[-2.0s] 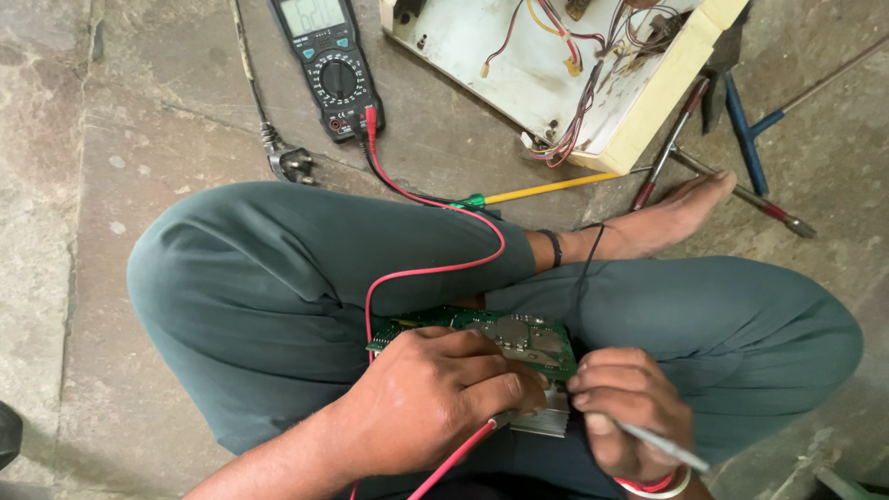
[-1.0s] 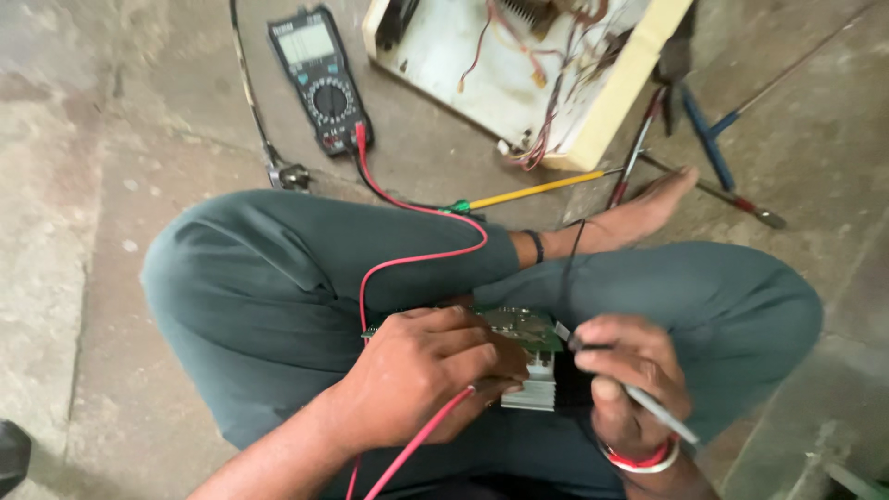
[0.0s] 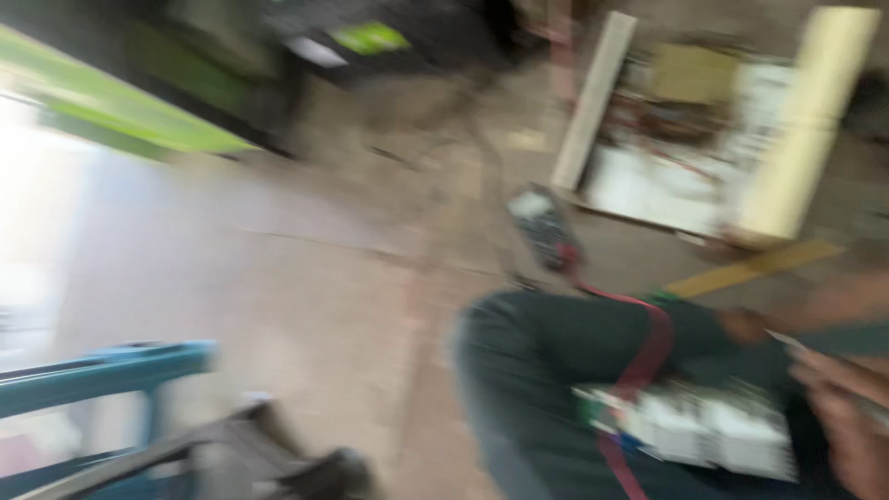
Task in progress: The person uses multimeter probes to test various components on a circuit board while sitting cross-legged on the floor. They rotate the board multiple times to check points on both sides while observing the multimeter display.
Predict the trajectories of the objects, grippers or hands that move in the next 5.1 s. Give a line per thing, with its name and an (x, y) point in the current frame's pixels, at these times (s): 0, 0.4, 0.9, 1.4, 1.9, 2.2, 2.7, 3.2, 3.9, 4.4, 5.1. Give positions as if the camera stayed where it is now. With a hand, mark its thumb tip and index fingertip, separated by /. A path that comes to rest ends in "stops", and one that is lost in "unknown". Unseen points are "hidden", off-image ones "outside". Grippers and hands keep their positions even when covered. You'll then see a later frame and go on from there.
green circuit board with heat sinks: (683, 428) (617, 395) (611, 384) (615, 385) (612, 383) (610, 383) (611, 385) (608, 387) (612, 388) (607, 375) (607, 376)
red-lead multimeter probe: (620, 393) (621, 373) (661, 417) (653, 411) (650, 414) (648, 414) (648, 415) (649, 412) (655, 400) (652, 403) (654, 394)
black and grey multimeter probe: (799, 403) (806, 381) (811, 412) (777, 422) (775, 421) (780, 421) (780, 423) (769, 427) (782, 431) (777, 430) (783, 433)
left hand: (599, 425)/(611, 403) (627, 379)/(638, 355) (653, 417)/(677, 405) (658, 417)/(670, 400) (657, 415)/(668, 402) (659, 416)/(668, 401) (658, 416)/(670, 404) (643, 419)/(667, 399) (655, 412)/(671, 391) (650, 409)/(669, 383) (650, 394)/(668, 383)

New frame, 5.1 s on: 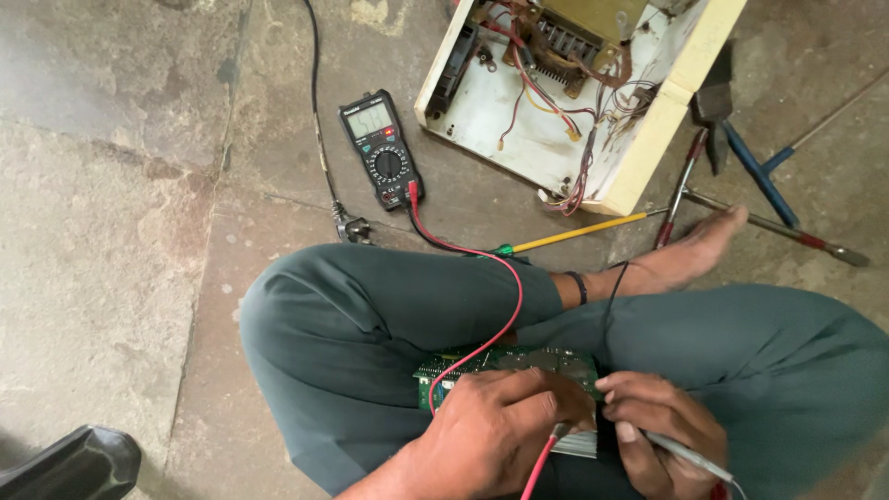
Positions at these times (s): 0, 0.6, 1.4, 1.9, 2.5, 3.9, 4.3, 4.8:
green circuit board with heat sinks: (508, 396) (513, 414) (510, 422) stops
red-lead multimeter probe: (563, 428) (561, 434) (561, 437) (561, 450) (556, 449) (561, 438) stops
left hand: (557, 426)/(578, 418) (565, 445)/(583, 433) (566, 447)/(578, 438) (571, 459)/(584, 453) (572, 455)/(582, 443) (564, 448)/(581, 437) stops
right hand: (625, 420)/(619, 409) (620, 420)/(616, 412) (624, 423)/(619, 418) (623, 439)/(618, 436) (622, 436)/(617, 433) (626, 427)/(621, 424) (624, 418)/(618, 412) (623, 419)/(619, 411)

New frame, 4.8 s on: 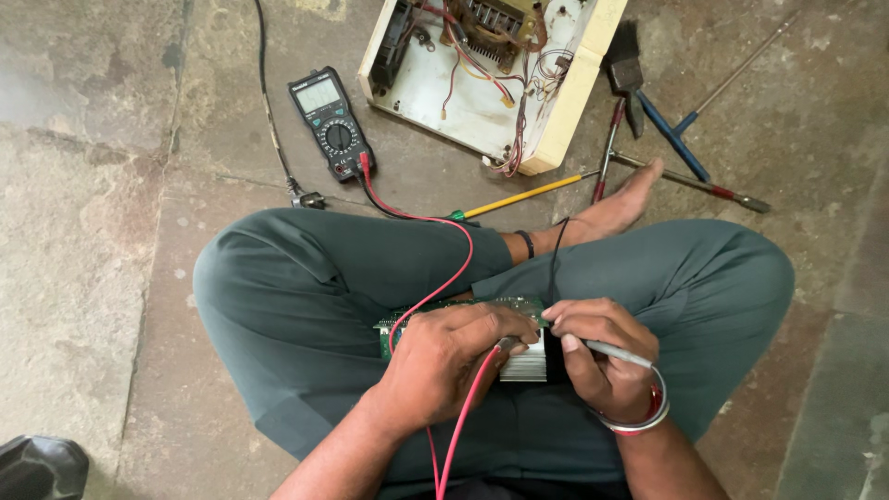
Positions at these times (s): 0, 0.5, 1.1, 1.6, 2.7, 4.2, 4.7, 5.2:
black and grey multimeter probe: (597, 346) (596, 347) (597, 348) (599, 352) (595, 356) (586, 368) stops
left hand: (512, 351)/(525, 337) (511, 351)/(524, 335) (510, 350)/(523, 335) (509, 350)/(523, 332) (502, 348)/(511, 332) (500, 348)/(507, 330) (496, 358)/(508, 337) (501, 360)/(512, 337)
right hand: (566, 331)/(562, 326) (565, 333)/(561, 328) (567, 334)/(563, 329) (568, 339)/(563, 336) (560, 344)/(559, 339) (551, 357)/(548, 353) stops

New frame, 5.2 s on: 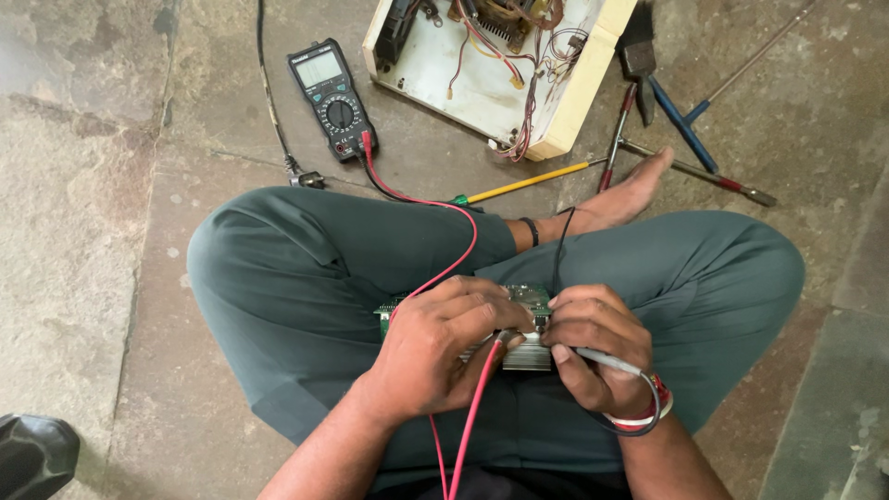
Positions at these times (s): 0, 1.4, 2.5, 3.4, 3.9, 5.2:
red-lead multimeter probe: (506, 333) (510, 339) (514, 343) (515, 341) (513, 339) (517, 347)
black and grey multimeter probe: (589, 354) (589, 351) (591, 352) (591, 351) (590, 352) (607, 349)
right hand: (554, 341)/(552, 338) (553, 340)/(552, 336) (553, 341)/(553, 336) (553, 340)/(552, 336) (552, 341)/(552, 337) (574, 337)/(570, 334)

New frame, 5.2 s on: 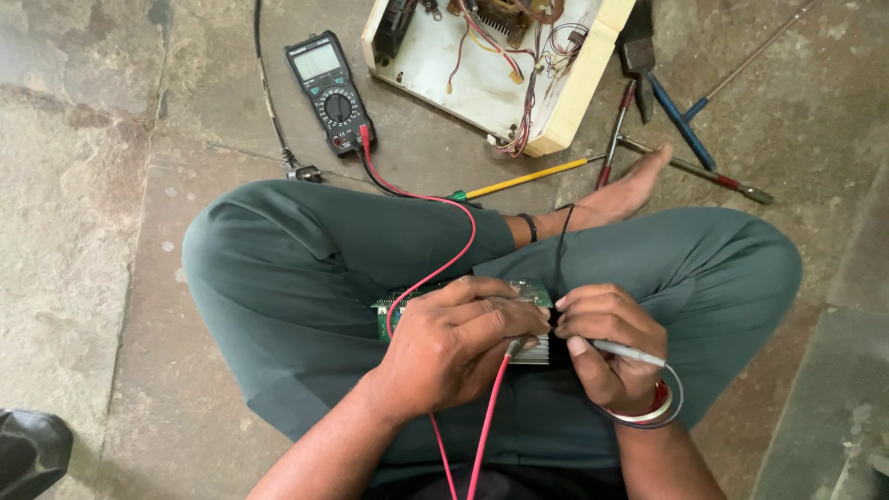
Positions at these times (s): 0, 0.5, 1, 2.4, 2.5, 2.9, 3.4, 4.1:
green circuit board with heat sinks: (464, 324) (464, 324) (464, 324) (464, 323) (464, 323) (463, 324) (465, 326) (490, 318)
red-lead multimeter probe: (517, 344) (517, 343) (518, 341) (514, 337) (514, 337) (513, 336) (515, 337) (494, 326)
black and grey multimeter probe: (607, 346) (607, 348) (603, 349) (608, 350) (602, 348) (603, 349) (603, 349) (659, 310)
left hand: (511, 336)/(532, 324) (513, 337)/(533, 324) (514, 336)/(533, 325) (518, 334)/(534, 318) (519, 335)/(534, 319) (516, 337)/(533, 320) (514, 339)/(533, 320) (518, 346)/(525, 307)
right hand: (573, 334)/(570, 332) (571, 335)/(569, 334) (568, 333)/(567, 333) (571, 335)/(568, 333) (568, 333)/(567, 333) (568, 333)/(568, 332) (567, 333)/(566, 332) (635, 295)/(634, 270)

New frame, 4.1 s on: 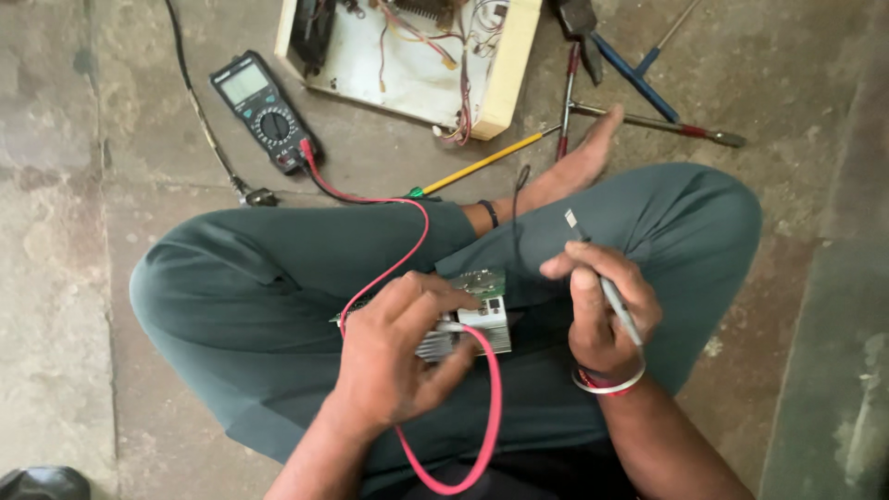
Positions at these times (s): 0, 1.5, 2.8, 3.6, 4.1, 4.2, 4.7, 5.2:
green circuit board with heat sinks: (428, 319) (442, 245) (559, 242) (481, 283) (572, 411) (571, 424) (564, 424) (447, 284)
red-lead multimeter probe: (433, 326) (341, 292) (380, 312) (353, 407) outside outside outside (333, 376)
black and grey multimeter probe: (606, 285) (629, 210) (643, 184) (644, 229) (645, 266) (645, 275) (624, 256) hidden
left hand: (462, 343)/(461, 304) (304, 234)/(352, 215) (453, 292)/(439, 243) (399, 377)/(397, 348) (473, 483)/(445, 450) (480, 489)/(452, 457) (486, 497)/(469, 456) (357, 342)/(383, 328)
right hand: (580, 272)/(578, 246) (648, 225)/(627, 183) (699, 212)/(667, 198) (587, 204)/(554, 195) (702, 237)/(666, 303) (704, 238)/(667, 308) (645, 235)/(652, 281) (550, 210)/(561, 147)

